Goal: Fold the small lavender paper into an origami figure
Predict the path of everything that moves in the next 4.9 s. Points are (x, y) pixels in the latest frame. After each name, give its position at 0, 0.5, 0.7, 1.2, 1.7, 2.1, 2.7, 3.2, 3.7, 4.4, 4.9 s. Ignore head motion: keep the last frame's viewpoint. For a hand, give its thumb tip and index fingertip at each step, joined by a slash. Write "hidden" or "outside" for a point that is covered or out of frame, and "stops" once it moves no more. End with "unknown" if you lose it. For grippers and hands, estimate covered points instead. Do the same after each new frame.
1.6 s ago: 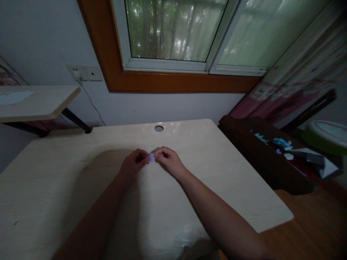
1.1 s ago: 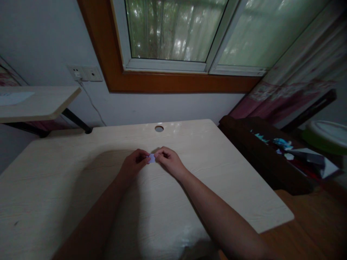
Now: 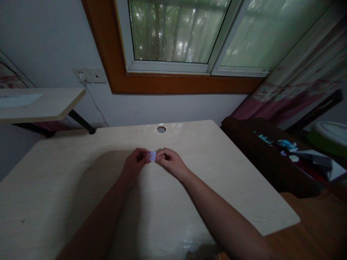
left hand: (151, 156)/(148, 154) (149, 155)/(148, 154) (149, 155)/(148, 153) (152, 159)/(149, 148) (153, 160)/(150, 149) (153, 160)/(150, 147) (156, 162)/(152, 160) (151, 156)/(153, 161) (151, 156)/(151, 158) (149, 154)/(150, 158) (148, 153)/(147, 149)

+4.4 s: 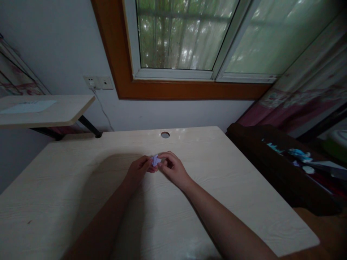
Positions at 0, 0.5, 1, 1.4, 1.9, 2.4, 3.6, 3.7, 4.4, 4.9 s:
left hand: (153, 160)/(154, 164) (152, 159)/(151, 154) (154, 161)/(155, 160) (153, 163)/(155, 160) (155, 164)/(155, 159) (158, 168)/(157, 162) (152, 160)/(153, 157) (153, 161)/(152, 156) (155, 164)/(152, 156) (153, 164)/(154, 158)
right hand: (159, 164)/(158, 159) (158, 166)/(158, 166) (160, 163)/(159, 165) (160, 163)/(161, 161) (159, 163)/(161, 160) (160, 162)/(161, 161) (160, 163)/(159, 162) stops

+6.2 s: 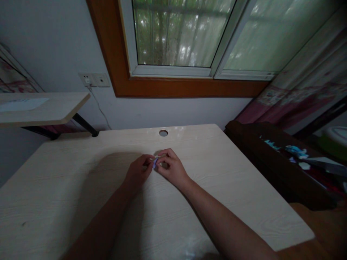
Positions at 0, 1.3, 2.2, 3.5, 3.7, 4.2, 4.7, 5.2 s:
right hand: (157, 166)/(156, 165) (159, 163)/(159, 163) (158, 162)/(157, 161) (159, 159)/(161, 155) (159, 159)/(162, 156) (159, 162)/(159, 159) (158, 164)/(158, 161) (159, 163)/(158, 161)

